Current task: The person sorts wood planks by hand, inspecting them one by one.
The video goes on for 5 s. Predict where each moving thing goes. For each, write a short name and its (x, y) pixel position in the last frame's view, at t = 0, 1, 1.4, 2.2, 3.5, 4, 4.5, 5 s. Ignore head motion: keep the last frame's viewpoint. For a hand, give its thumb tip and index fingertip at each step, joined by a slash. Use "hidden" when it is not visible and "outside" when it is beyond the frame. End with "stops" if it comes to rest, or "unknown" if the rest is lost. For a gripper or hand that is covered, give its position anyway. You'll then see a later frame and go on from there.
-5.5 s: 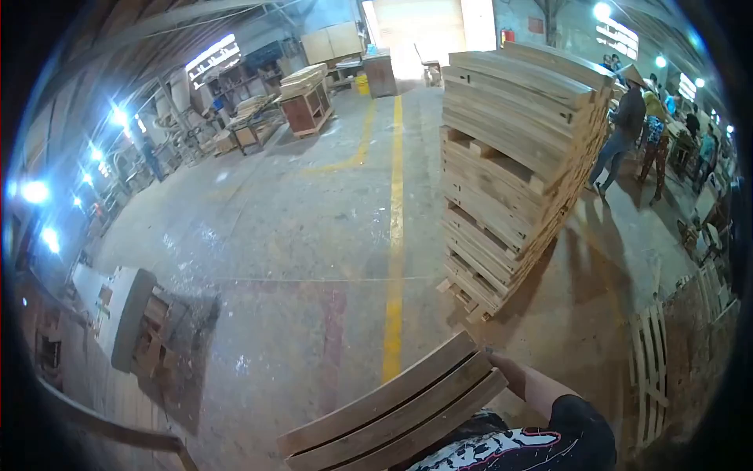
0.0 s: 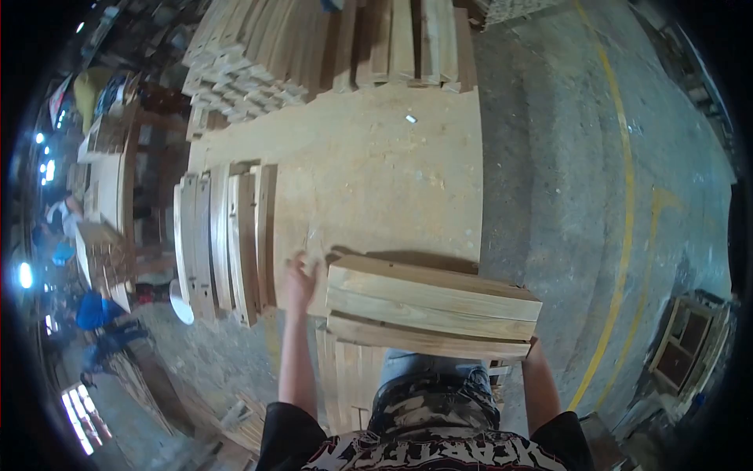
bundle of curved wooden planks: (429, 309) (371, 305) (299, 266) (288, 259) (280, 252) (281, 254) (287, 254) (297, 251)
slotted wooden plank: hidden hidden hidden (240, 266) (207, 244) (210, 242) (255, 249) (257, 238)
right hand: (520, 290)/(510, 284) (470, 337)/(466, 327) (374, 330)/(371, 319) (390, 318)/(391, 308) (316, 251)/(319, 235) (317, 249)/(320, 236) (329, 280)/(334, 266) (334, 304)/(341, 285)

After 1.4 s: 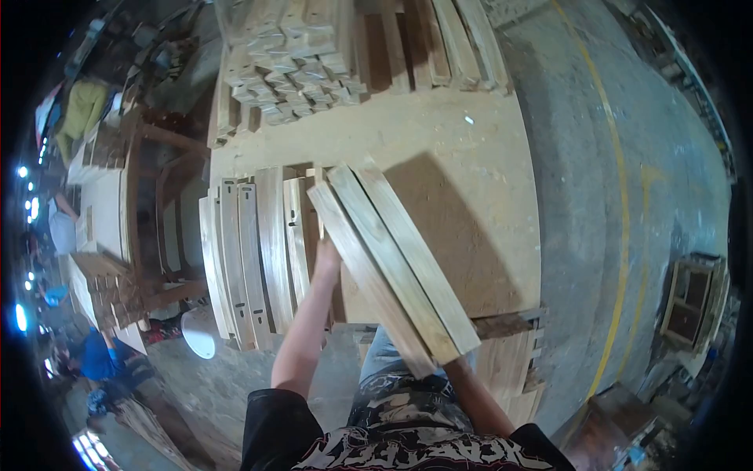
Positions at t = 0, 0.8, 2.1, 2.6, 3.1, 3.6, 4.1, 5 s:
bundle of curved wooden planks: (394, 268) (390, 261) (375, 255) (376, 258) (383, 256) (389, 253) (440, 251) (500, 239)
slotted wooden plank: hidden (345, 274) (260, 261) (266, 257) (332, 258) (337, 245) (394, 246) (422, 236)
left hand: (339, 232)/(347, 231) (356, 309)/(356, 314) (253, 294)/(262, 301) (257, 293)/(266, 295) (340, 291)/(348, 296) (364, 283)/(353, 273) (404, 272)/(394, 262) (416, 267)/(408, 265)
right hand: (461, 324)/(452, 315) (487, 304)/(483, 295) (414, 249)/(406, 234) (412, 248)/(408, 236) (428, 277)/(424, 264) (437, 301)/(434, 282) (482, 303)/(475, 282) (510, 330)/(510, 319)

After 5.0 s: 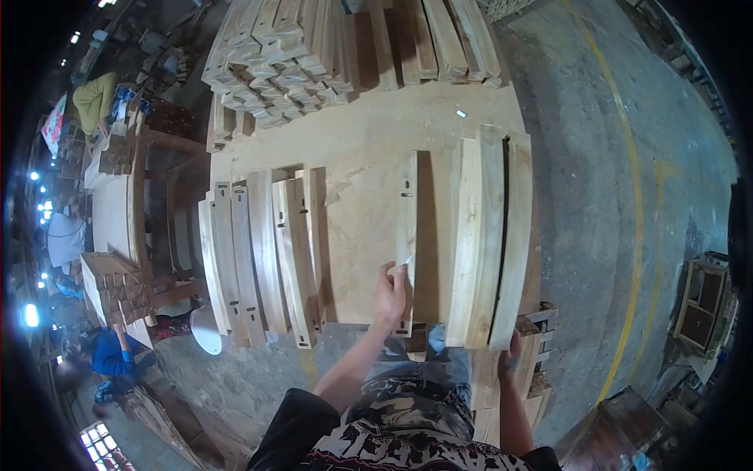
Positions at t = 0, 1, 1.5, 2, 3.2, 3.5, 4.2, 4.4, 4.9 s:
slotted wooden plank: (406, 235) (361, 250) (421, 265) (412, 277) (404, 275) (407, 277) (401, 276) (398, 273) (396, 270)
slotted wooden plank: (293, 261) (309, 257) (366, 242) (375, 275) (386, 274) stops
left hand: (401, 268)/(396, 265) (326, 319)/(307, 305) (361, 309)/(341, 294) (357, 326)/(382, 334) (367, 328)/(382, 329) (362, 335)/(371, 340) (360, 335)/(376, 339) (359, 335)/(373, 336) (377, 339)/(374, 334)
right hand: (504, 335)/(506, 323) (386, 349)/(385, 336) (405, 327)/(398, 328) (403, 339)/(396, 340) (410, 335)/(397, 337) (405, 344)/(411, 341) (399, 342)/(394, 338) (394, 343)/(404, 340) (397, 336)/(408, 326)

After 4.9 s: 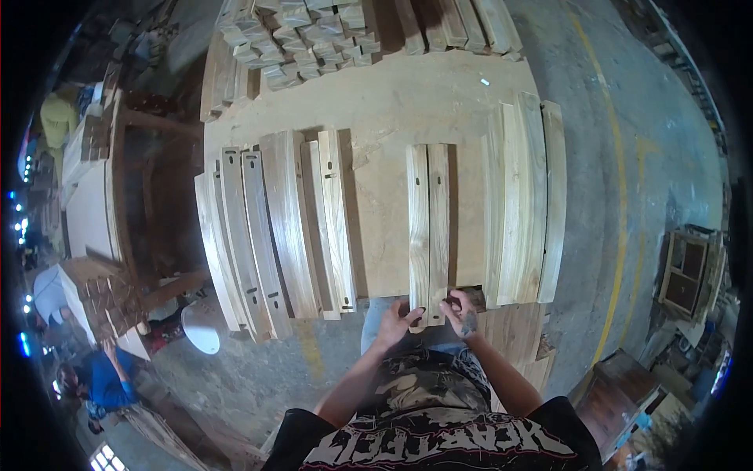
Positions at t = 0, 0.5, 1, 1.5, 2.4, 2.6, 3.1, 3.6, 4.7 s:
slotted wooden plank: (439, 233) (438, 220) (330, 240) (353, 279) (437, 236) (448, 239) (423, 237) (424, 238) (450, 234)
slotted wooden plank: (418, 235) (420, 221) (316, 249) (331, 281) (416, 235) (416, 233) (379, 235) (374, 237) (389, 237)
left hand: (421, 309)/(412, 305) (397, 316)/(392, 310) (360, 346)/(309, 299) (406, 384)/(362, 355) (412, 303)/(414, 307) (410, 300)/(410, 310) (404, 288)/(375, 278) (390, 287)/(367, 286) (400, 310)/(382, 302)
right hand: (440, 303)/(448, 292) (410, 255)/(451, 227) (347, 288)/(342, 256) (376, 282)/(332, 283) (434, 284)/(436, 276) (454, 284)/(449, 282) (417, 311)/(420, 297) (429, 299)/(409, 302) (462, 290)/(440, 296)

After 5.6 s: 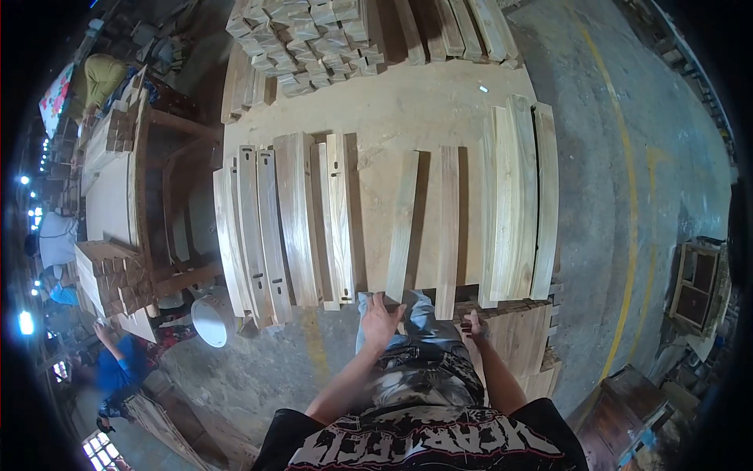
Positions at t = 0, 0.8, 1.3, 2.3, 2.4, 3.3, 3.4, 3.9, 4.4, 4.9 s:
slotted wooden plank: (401, 230) (386, 239) (397, 226) stops
plain curved wooden plank: (300, 220) (300, 220) (300, 220) (300, 220) (300, 220) (319, 205) stops
brownish slotted wooden plank: hidden hidden hidden (275, 225) (275, 225) (271, 223) (266, 226) (274, 267) (268, 263) (231, 307)
left hand: (404, 306)/(380, 294) (386, 305)/(402, 307) (324, 312)/(327, 315) (284, 308)/(280, 295) (286, 314)/(281, 296) (269, 323)/(266, 303) (259, 324)/(255, 303) (276, 306)/(282, 291) (275, 286)/(284, 265) (225, 273)/(213, 274)
right hand: (472, 308)/(463, 315) (475, 305)/(467, 310) (469, 296)/(464, 301) (401, 333)/(402, 328) (360, 319)/(364, 318) (295, 296)/(311, 267) (291, 296)/(307, 267) (299, 336)/(305, 319) (324, 336)/(337, 313) (336, 375)/(291, 355)

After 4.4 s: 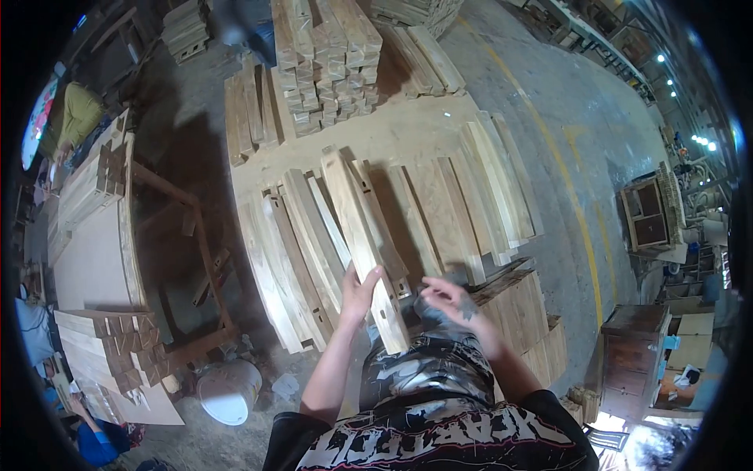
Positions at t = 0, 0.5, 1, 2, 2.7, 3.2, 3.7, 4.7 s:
slotted wooden plank: (461, 219) (461, 219) (461, 219) (461, 219) (461, 219) (461, 219) (461, 219) (476, 211)
brownish slotted wooden plank: (364, 250) (389, 255) (359, 260) (387, 222) (437, 218) (314, 252) stops
left hand: (378, 266)/(370, 254) (356, 244)/(364, 233) (363, 258)/(360, 247) (414, 266)/(417, 263) (472, 224)/(461, 228) (365, 261)/(342, 264) (429, 234)/(414, 215) (482, 208)/(471, 211)
right hand: (430, 297)/(424, 283) (495, 268)/(440, 293) (410, 338)/(402, 292) (425, 314)/(437, 271) (477, 259)/(475, 235) (522, 204)/(538, 185) (514, 205)/(535, 185) (529, 198)/(544, 183)

